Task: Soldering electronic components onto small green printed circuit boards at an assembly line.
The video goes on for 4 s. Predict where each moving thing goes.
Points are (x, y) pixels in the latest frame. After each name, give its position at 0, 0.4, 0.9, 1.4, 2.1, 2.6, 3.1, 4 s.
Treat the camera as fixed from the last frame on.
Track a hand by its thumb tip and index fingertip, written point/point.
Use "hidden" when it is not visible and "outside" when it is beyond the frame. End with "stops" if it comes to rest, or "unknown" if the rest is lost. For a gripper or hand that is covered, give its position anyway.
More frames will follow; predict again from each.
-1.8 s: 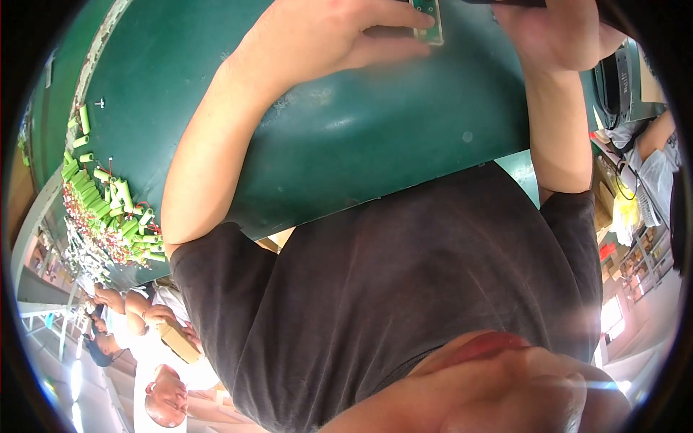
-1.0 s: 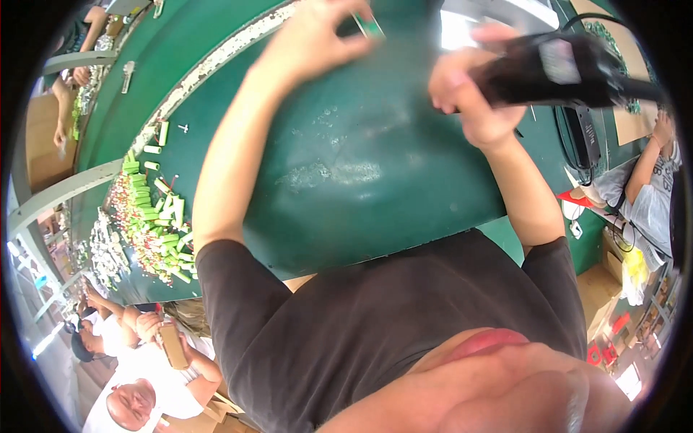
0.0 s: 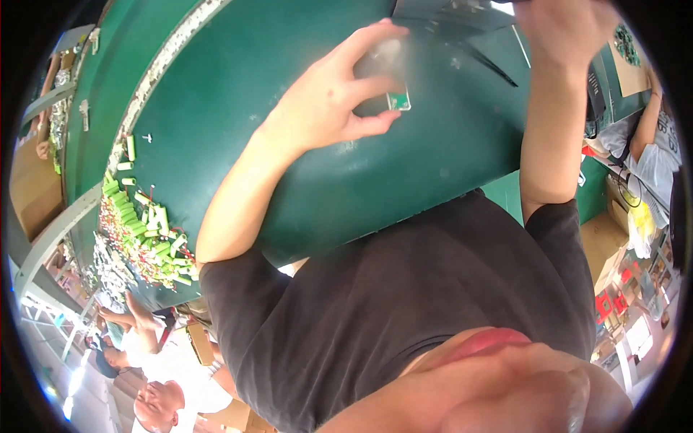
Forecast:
black electric screwdriver: (516, 6) (515, 25) (502, 30) (538, 21) outside (598, 30) (517, 19) hidden
small plastic housing with green circuit board: hidden hidden hidden hidden hidden (348, 15) (390, 52) (393, 64)
left hand: (387, 107)/(395, 89) (393, 103)/(400, 87) (393, 107)/(402, 88) (387, 86)/(394, 63) unknown

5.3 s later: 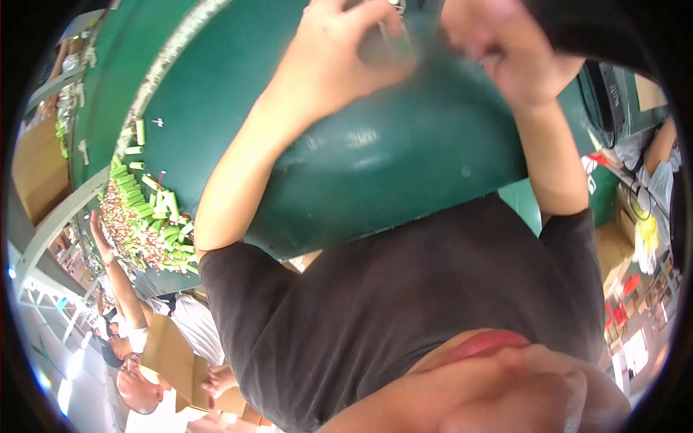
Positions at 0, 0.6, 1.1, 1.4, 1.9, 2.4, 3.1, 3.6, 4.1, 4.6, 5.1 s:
black electric screwdriver: (585, 27) (491, 2) hidden (582, 5) (522, 36) (520, 21) (532, 4) outside outside outside outside
small plastic housing with green circuit board: hidden hidden outside (409, 42) (384, 68) (375, 77) hidden hidden hidden hidden hidden
right hand: (474, 6)/outside (406, 40)/outside unknown

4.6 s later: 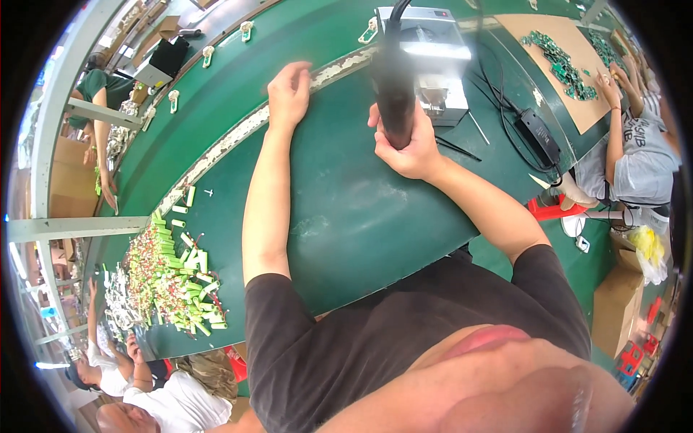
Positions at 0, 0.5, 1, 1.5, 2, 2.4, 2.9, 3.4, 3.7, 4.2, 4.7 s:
black electric screwdriver: (395, 92) (402, 95) (403, 99) (485, 84) (464, 101) (446, 115) (441, 103) (436, 92) (413, 97) (406, 94) hidden
small plastic housing with green circuit board: (369, 30) (369, 30) (343, 50) (353, 92) (374, 149) (384, 160) (386, 164) (388, 163) hidden hidden hidden
left hand: (305, 68)/(307, 62) (309, 71)/(311, 64) (335, 56)/(335, 48) (357, 107)/(355, 100) (384, 161)/(380, 147) (392, 180)/(392, 160) (393, 182)/(391, 163) (396, 180)/(392, 156) (296, 62)/(291, 48) (313, 56)/(307, 52) (395, 183)/(399, 175)
right hand: (376, 136)/(380, 106) (379, 137)/(384, 106) (378, 136)/(383, 108) (427, 97)/(453, 57) (432, 58)/(460, 9) (405, 112)/(430, 47) (385, 119)/(399, 63) (380, 127)/(398, 73) (371, 132)/(386, 97) (372, 133)/(385, 95) (445, 47)/(468, 6)

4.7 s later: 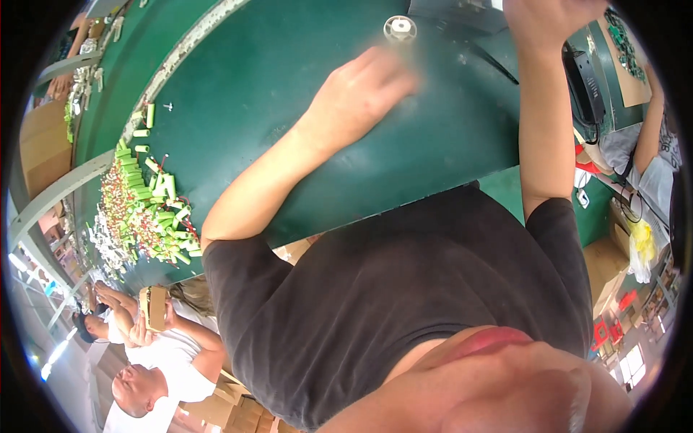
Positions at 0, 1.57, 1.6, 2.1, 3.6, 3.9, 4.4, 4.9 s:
black electric screwdriver: hidden outside outside outside hidden (509, 12) (515, 8) (520, 4)
small plastic housing with green circuit board: (402, 45) outside outside hidden hidden hidden hidden hidden
small plastic housing with green circuit board: hidden hidden hidden hidden (399, 42) (405, 53) (406, 59) (410, 62)
left hand: (404, 85)/(410, 76) outside outside outside (410, 59)/(416, 37) (410, 80)/(412, 59) (414, 81)/(416, 61) (405, 88)/(411, 70)

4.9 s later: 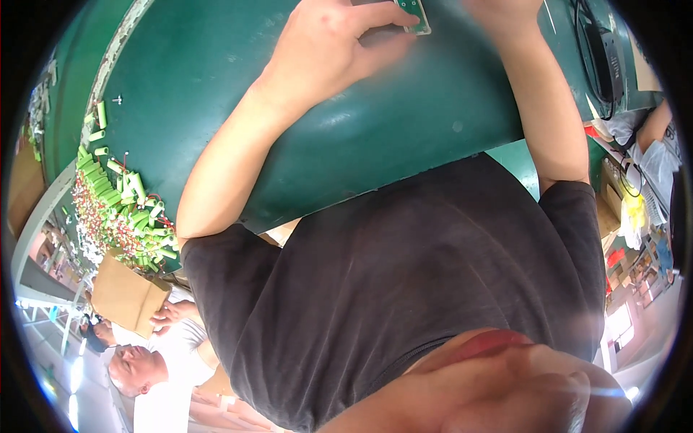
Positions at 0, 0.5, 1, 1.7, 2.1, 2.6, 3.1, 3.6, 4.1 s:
small plastic housing with green circuit board: (412, 9) outside hidden hidden hidden hidden hidden hidden hidden
left hand: (405, 40)/(413, 19) outside unknown

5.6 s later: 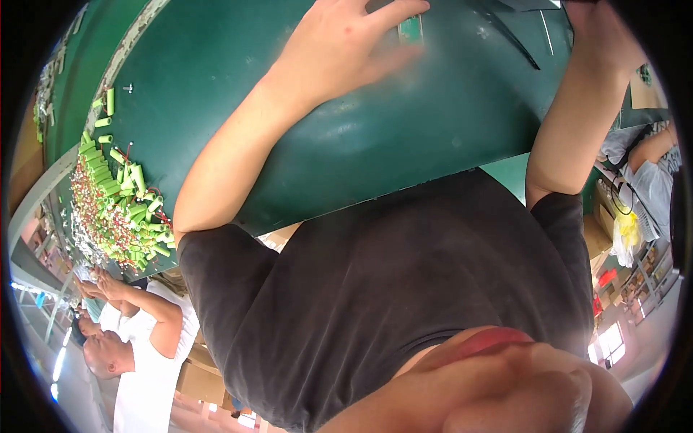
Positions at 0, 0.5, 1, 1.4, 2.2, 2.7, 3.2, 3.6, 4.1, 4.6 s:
black electric screwdriver: hidden hidden hidden hidden outside outside (597, 7) hidden hidden outside
small plastic housing with green circuit board: (409, 19) (420, 32) (419, 30) (417, 23) hidden hidden hidden hidden hidden hidden
small plastic housing with green circuit board: hidden hidden hidden hidden hidden (408, 32) (421, 13) (421, 19) (406, 17) hidden
left hand: (417, 44)/outside (421, 60)/(428, 29) (417, 61)/(424, 30) (422, 53)/(428, 17) unknown

